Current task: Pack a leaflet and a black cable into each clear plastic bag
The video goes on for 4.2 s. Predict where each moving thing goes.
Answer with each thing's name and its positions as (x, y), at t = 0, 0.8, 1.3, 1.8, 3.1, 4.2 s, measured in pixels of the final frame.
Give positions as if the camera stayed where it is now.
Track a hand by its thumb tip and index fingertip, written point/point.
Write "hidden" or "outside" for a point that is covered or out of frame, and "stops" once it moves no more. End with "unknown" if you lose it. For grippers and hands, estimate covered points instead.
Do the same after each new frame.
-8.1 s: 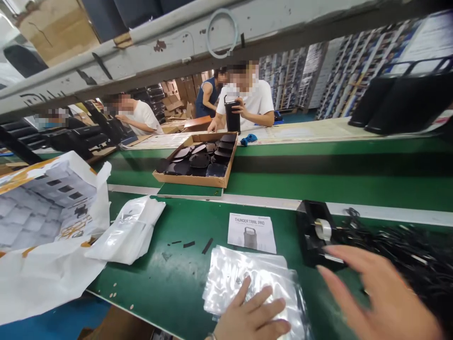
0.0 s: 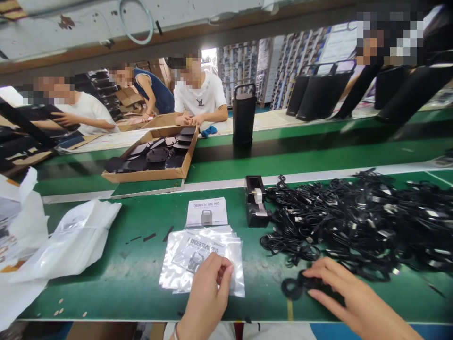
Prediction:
clear plastic bag: (205, 262) (218, 266) (179, 250) (193, 274) (222, 252) (215, 244)
printed leaflet: (200, 257) (211, 262) (176, 251) (190, 277) (218, 252) (213, 247)
coiled black cable: (304, 285) (237, 281) (128, 282) (129, 330) (203, 260) (196, 264)
left hand: (229, 266)/(231, 276) (231, 275)/(236, 278) (168, 227)/(176, 228) (182, 245)/(193, 243) (213, 229)/(213, 239) (209, 235)/(214, 243)
right hand: (310, 283)/(303, 275) (242, 273)/(236, 274) (188, 246)/(198, 255) (210, 255)/(230, 257) (257, 204)/(261, 214) (215, 241)/(233, 266)

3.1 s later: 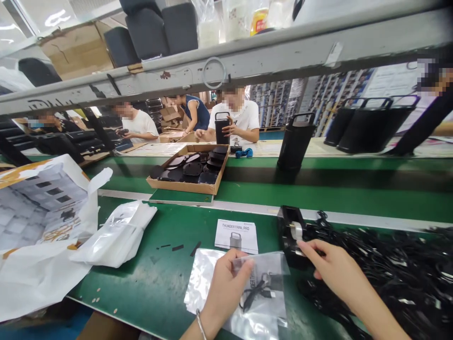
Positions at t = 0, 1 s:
clear plastic bag: (260, 286) (253, 274)
printed leaflet: (256, 285) (250, 277)
right hand: (300, 240)/(303, 252) (252, 271)/(272, 307)

